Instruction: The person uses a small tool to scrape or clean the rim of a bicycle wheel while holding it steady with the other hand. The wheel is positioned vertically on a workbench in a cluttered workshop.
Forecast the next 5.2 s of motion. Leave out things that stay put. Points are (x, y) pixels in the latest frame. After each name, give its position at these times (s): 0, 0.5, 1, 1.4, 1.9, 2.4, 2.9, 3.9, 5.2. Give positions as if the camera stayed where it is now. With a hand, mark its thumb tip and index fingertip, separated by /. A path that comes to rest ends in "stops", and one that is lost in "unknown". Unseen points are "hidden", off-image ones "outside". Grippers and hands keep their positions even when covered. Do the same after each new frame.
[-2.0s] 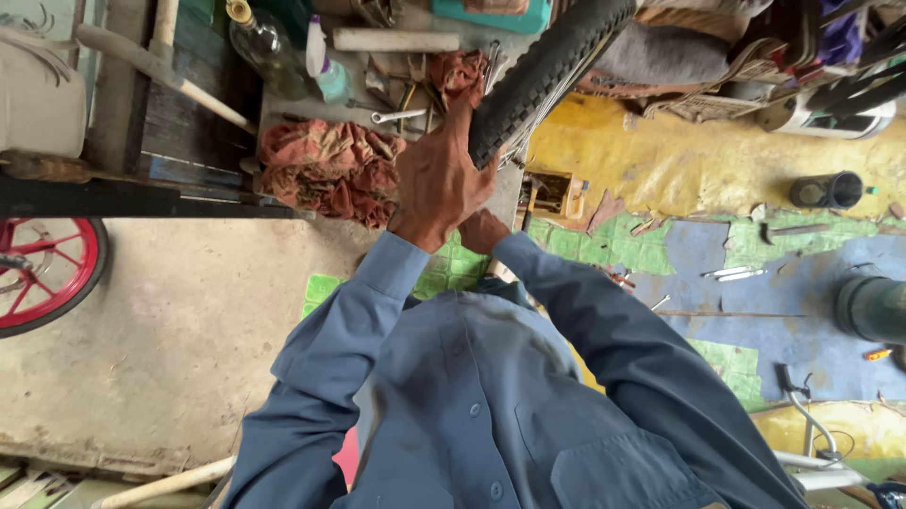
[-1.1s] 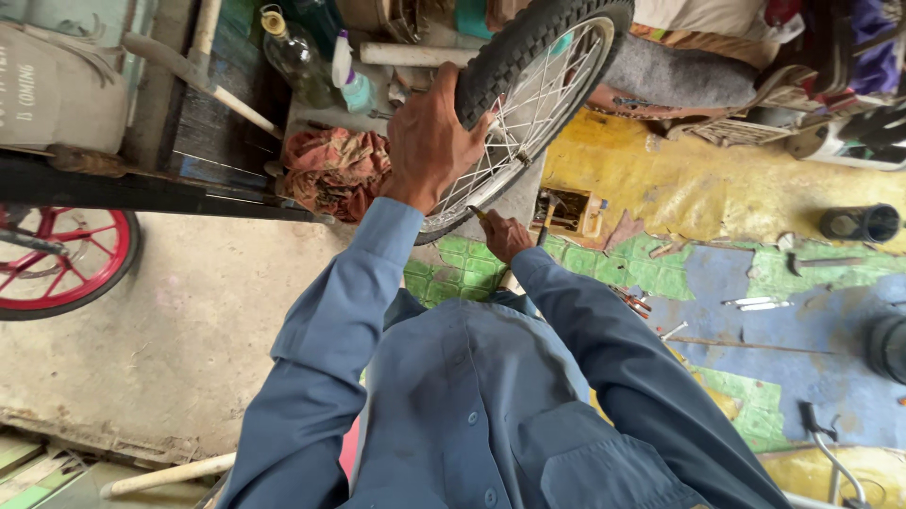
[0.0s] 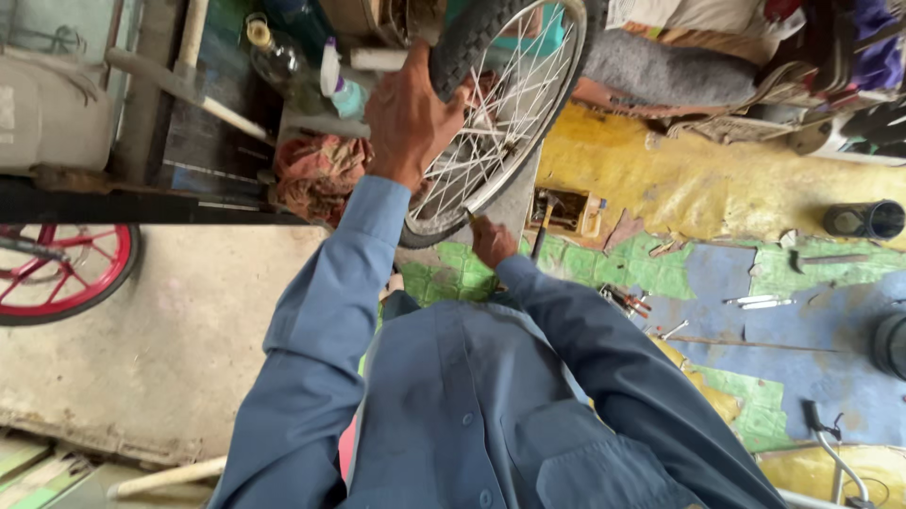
spoked bicycle wheel with black knobby tire: (486, 110) (485, 111) (487, 113) (499, 111) (512, 110) (540, 99) (546, 103) (524, 119) (525, 136)
small yellow-handled scraping tool: (473, 221) (476, 218) (492, 221) (493, 207) (495, 207) hidden hidden (493, 222) (492, 229)
left hand: (467, 83)/(435, 54) (463, 75)/(427, 25) (469, 76)/(432, 29) (480, 95)/(452, 71) (494, 117)/(470, 85) (519, 136)/(487, 87) (527, 147)/(498, 109) (512, 140)/(484, 91) (512, 158)/(483, 118)
right hand: (469, 212)/(472, 210) (472, 207)/(475, 210) (477, 209)/(475, 205) (481, 214)/(479, 202) (485, 206)/(481, 199) (481, 208)/(473, 202) (480, 213)/(472, 177) (485, 213)/(482, 210) (486, 231)/(486, 225)

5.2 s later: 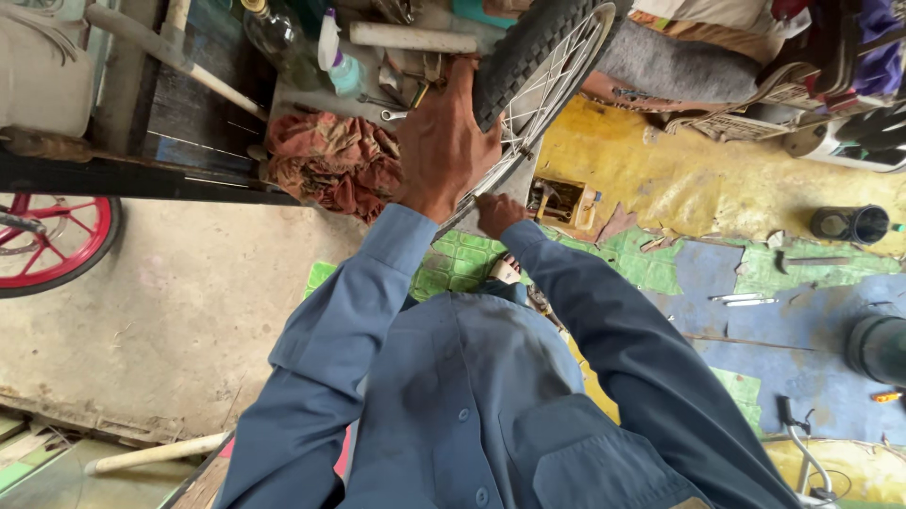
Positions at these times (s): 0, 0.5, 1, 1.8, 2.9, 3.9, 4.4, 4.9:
spoked bicycle wheel with black knobby tire: (514, 96) (519, 88) (514, 94) (511, 99) (506, 95) (489, 97) (472, 110) (480, 108)
small yellow-handled scraping tool: (478, 201) (488, 193) (490, 199) (493, 209) (500, 197) (480, 207) (459, 209) (464, 211)
left hand: (500, 120)/(471, 74) (507, 108)/(477, 57) (502, 113)/(475, 65) (497, 96)/(469, 64) (491, 92)/(461, 61) (473, 84)/(443, 59) (447, 77)/(418, 31) (460, 85)/(427, 58)
right hand: (473, 202)/(473, 197) (473, 193)/(472, 188) (474, 196)/(469, 197) (483, 197)/(484, 204) (488, 194)/(490, 195) (474, 196)/(474, 191) (452, 203)/(457, 200) (455, 207)/(461, 209)

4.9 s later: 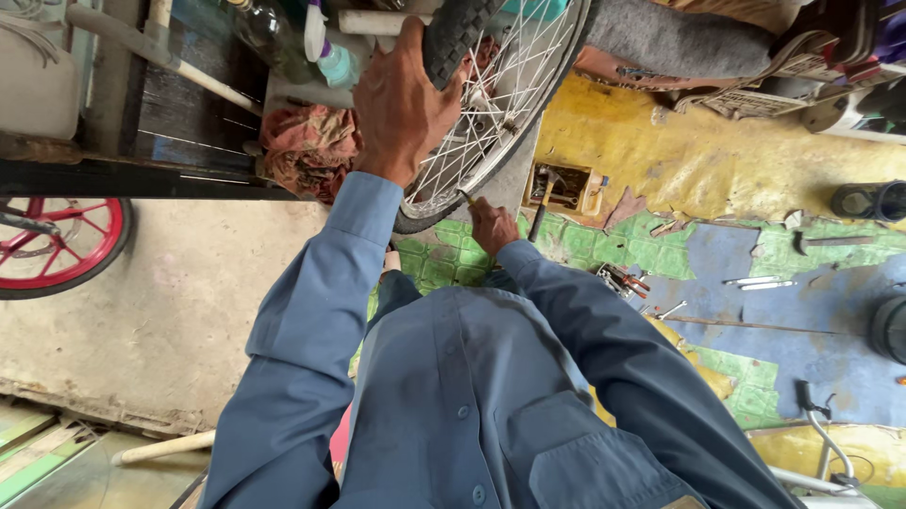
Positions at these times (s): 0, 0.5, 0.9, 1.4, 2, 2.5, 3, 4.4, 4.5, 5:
spoked bicycle wheel with black knobby tire: (481, 95) (488, 90) (477, 91) (479, 100) (476, 96) (486, 99) (465, 76) outside outside outside
small yellow-handled scraping tool: (470, 201) (480, 192) (467, 199) (469, 202) (477, 204) (473, 196) (462, 183) (481, 120) (503, 115) (591, 133)
left hand: (461, 71)/(426, 45) (469, 65)/(434, 42) (455, 68)/(420, 46) (459, 84)/(425, 53) (461, 84)/(424, 41) (461, 138)/(418, 82) (435, 126)/(399, 108) outside outside (630, 24)/outside
right hand: (461, 197)/(467, 199) (468, 192)/(473, 192) (460, 194)/(464, 193) (464, 195)/(468, 193) (464, 197)/(470, 200) (462, 188)/(473, 201) (450, 179)/(460, 197) (469, 104)/(474, 105) (492, 103)/(498, 108) (572, 124)/(582, 137)

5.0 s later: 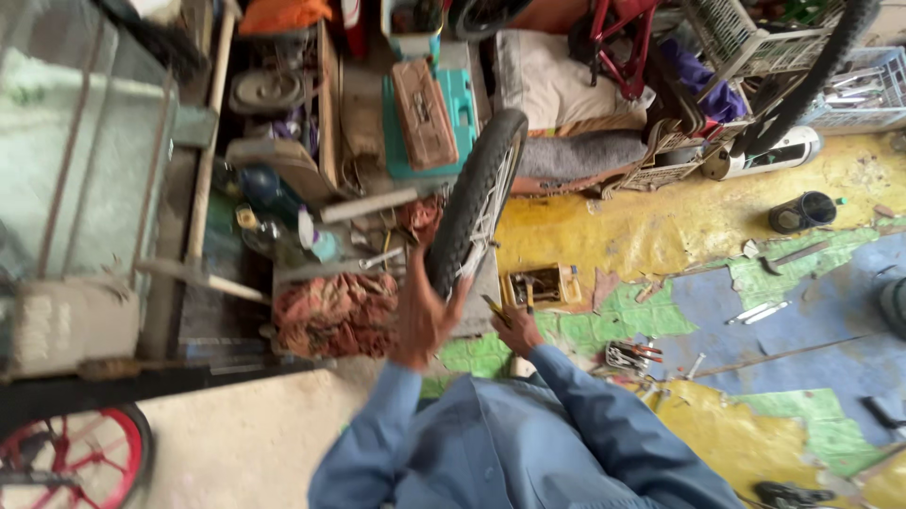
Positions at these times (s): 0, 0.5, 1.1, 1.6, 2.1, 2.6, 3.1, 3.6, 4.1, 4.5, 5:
spoked bicycle wheel with black knobby tire: (474, 205) (454, 241) (476, 252) (469, 225) (465, 214) (467, 203) (480, 197) (459, 200) stops
small yellow-handled scraping tool: (495, 308) (535, 339) (455, 366) (444, 360) (450, 341) (452, 322) (459, 318) (459, 308) (458, 307) (450, 314) (452, 320)
left hand: (467, 278)/(429, 243) (438, 330)/(411, 312) (462, 288)/(433, 233) (460, 255)/(428, 202) (459, 232)/(424, 176) (460, 220)/(426, 169) (465, 200)/(430, 147) (445, 201)/(411, 155) (444, 204)/(406, 155) (442, 203)/(403, 155) (440, 207)/(398, 158)
right hand: (481, 308)/(492, 311) (519, 337)/(528, 347) (453, 368)/(458, 367) (449, 365)/(451, 360) (447, 342)/(455, 346) (450, 326)/(457, 329) (454, 322)/(462, 326) (450, 309)/(458, 314) (445, 302)/(456, 313) (439, 310)/(452, 318) (442, 317)/(454, 328)

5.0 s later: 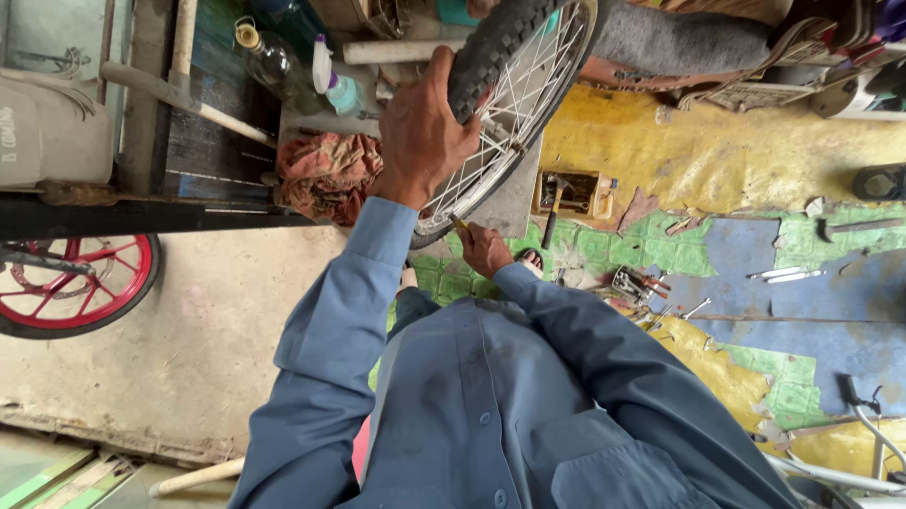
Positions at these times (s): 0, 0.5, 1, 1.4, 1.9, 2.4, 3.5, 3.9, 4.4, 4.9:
spoked bicycle wheel with black knobby tire: (493, 113) (486, 122) (482, 125) (483, 128) (485, 129) (488, 134) (509, 127) (498, 139) (489, 138) (489, 139)
small yellow-handled scraping tool: (460, 226) (462, 235) (462, 233) (458, 238) (457, 235) (459, 229) (463, 238) (465, 239) (460, 247) (457, 248)
left hand: (476, 113)/(442, 44) (473, 123)/(441, 62) (468, 123)/(431, 56) (469, 129)/(435, 68) (467, 136)/(436, 74) (474, 137)/(440, 74) (492, 166)/(465, 103) (484, 148)/(455, 88) (476, 141)/(447, 82) (475, 139)/(449, 85)
right hand: (451, 222)/(461, 235) (454, 229)/(463, 239) (456, 229)/(464, 243) (451, 237)/(459, 247) (447, 230)/(458, 241) (449, 225)/(457, 230) (450, 238)/(459, 242) (457, 235)/(461, 248) (452, 242)/(462, 255) (453, 244)/(461, 253)

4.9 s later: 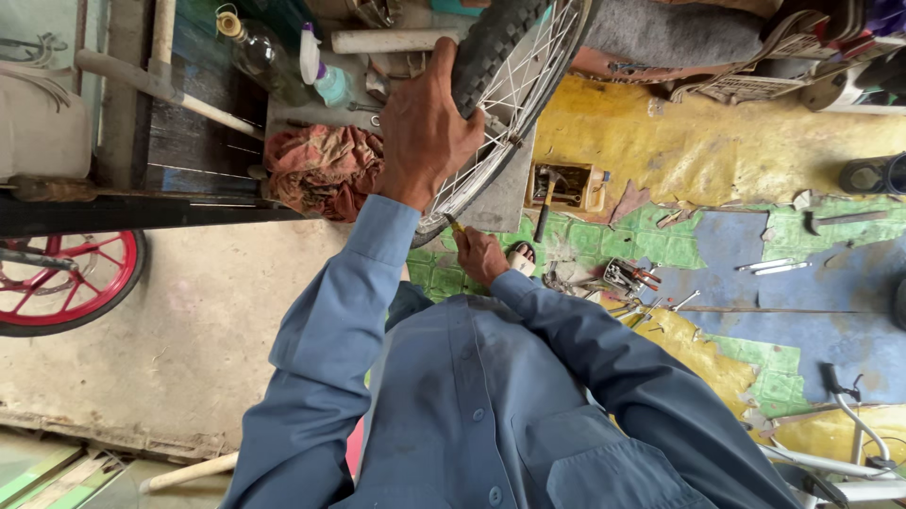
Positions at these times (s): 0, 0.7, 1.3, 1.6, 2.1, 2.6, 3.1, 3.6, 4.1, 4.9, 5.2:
spoked bicycle wheel with black knobby tire: (493, 106) (493, 106) (489, 107) (486, 108) (481, 109) (471, 107) (468, 92) (480, 86) (490, 77) (495, 82) (495, 84)
small yellow-handled scraping tool: (456, 228) (455, 229) (455, 227) (457, 227) (459, 220) (452, 208) (445, 202) (447, 204) (444, 201) (448, 202) (452, 202)
left hand: (478, 106)/(450, 45) (478, 106)/(452, 50) (478, 112)/(445, 46) (474, 110)/(439, 43) (467, 104)/(433, 42) (449, 104)/(413, 37) (446, 92)/(410, 26) (461, 100)/(422, 19) (472, 94)/(438, 21) (479, 101)/(442, 16) (477, 105)/(441, 20)
right hand: (451, 223)/(461, 233) (450, 228)/(461, 240) (448, 227)/(460, 231) (449, 224)/(462, 229) (449, 216)/(460, 226) (445, 203)/(452, 210) (437, 198)/(443, 203) (433, 198)/(441, 203) (433, 196)/(439, 198) (436, 199)/(440, 201) (437, 199)/(443, 204)

